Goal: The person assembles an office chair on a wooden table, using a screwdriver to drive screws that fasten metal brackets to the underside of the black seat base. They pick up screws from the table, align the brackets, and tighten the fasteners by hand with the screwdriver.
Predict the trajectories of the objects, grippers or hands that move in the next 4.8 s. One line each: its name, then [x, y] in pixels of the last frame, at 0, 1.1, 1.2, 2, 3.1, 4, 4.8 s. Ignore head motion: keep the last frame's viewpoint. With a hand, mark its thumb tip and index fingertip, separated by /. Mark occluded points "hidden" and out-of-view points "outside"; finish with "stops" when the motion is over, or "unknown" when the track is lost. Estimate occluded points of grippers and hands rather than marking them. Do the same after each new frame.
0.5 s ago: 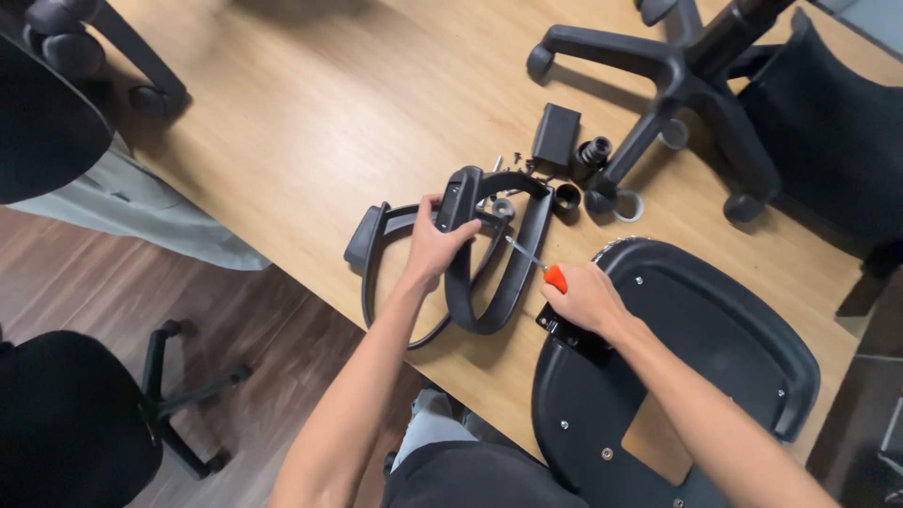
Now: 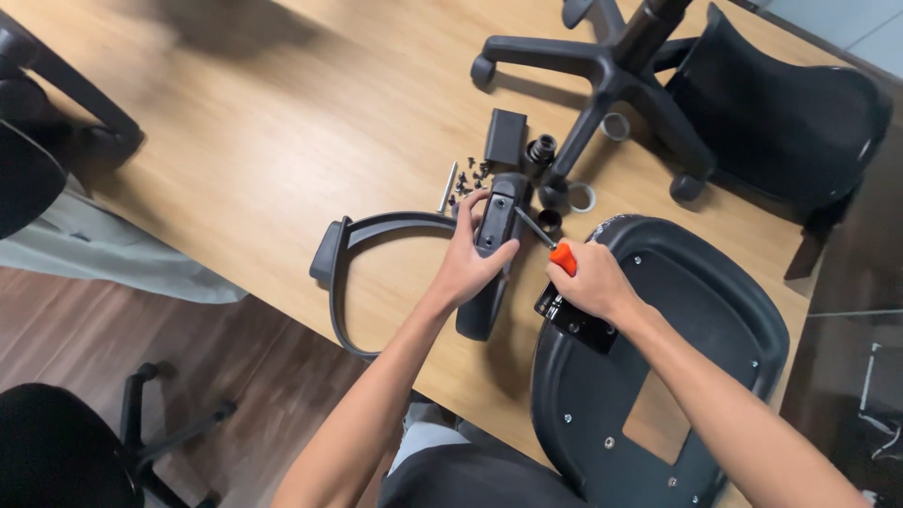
orange-handled screwdriver: [559, 253] [587, 262] [589, 262] [621, 253] [626, 252] [638, 247] [682, 236]
black loop armrest: [491, 257] [502, 277] [502, 277] [541, 292] [531, 289] [510, 276] [504, 279]
black chair seat base: [656, 360] [656, 360] [656, 360] [686, 377] stops
left hand: [514, 248]/[489, 194] [519, 277]/[505, 212] [528, 280]/[515, 216] [596, 319]/[589, 253] [586, 316]/[574, 244] [576, 320]/[565, 263] [565, 320]/[557, 265]
right hand: [551, 264]/[562, 267] [577, 274]/[589, 273] [579, 274]/[588, 273] [610, 265]/[620, 269] [615, 263]/[630, 259] [639, 267]/[640, 234] [680, 274]/[693, 252]

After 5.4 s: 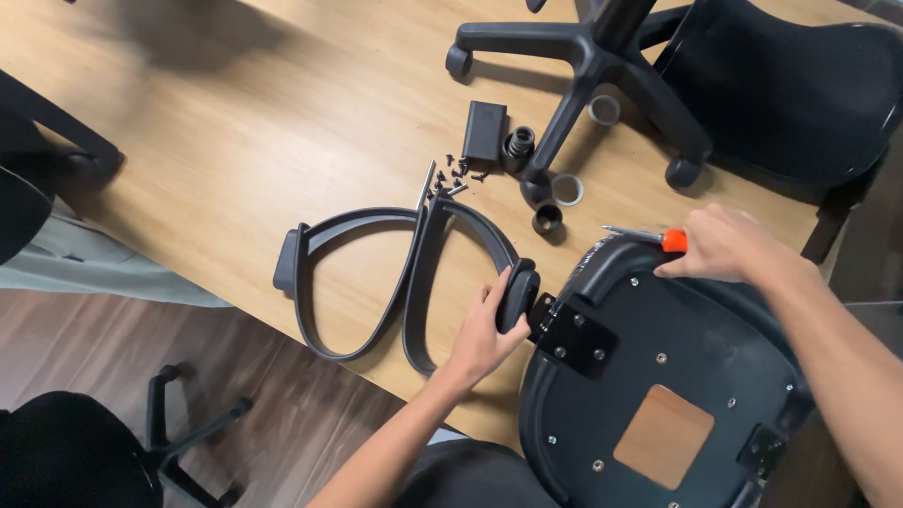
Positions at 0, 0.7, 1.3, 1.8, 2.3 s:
orange-handled screwdriver: [669, 240] [624, 241] [582, 241] [463, 190] [442, 179]
black loop armrest: [463, 285] [471, 290] [432, 295] [420, 288] [417, 280]
black chair seat base: [660, 381] [637, 374] [585, 356] [562, 329] [562, 329]
left hand: [524, 322]/[509, 267] [517, 317]/[499, 269] [429, 301]/[430, 272] [412, 285]/[424, 266] [415, 287]/[425, 264]
right hand: [665, 276]/[707, 261] [627, 273]/[649, 252] [582, 265]/[584, 242] [453, 197]/[465, 189] [440, 190]/[445, 180]

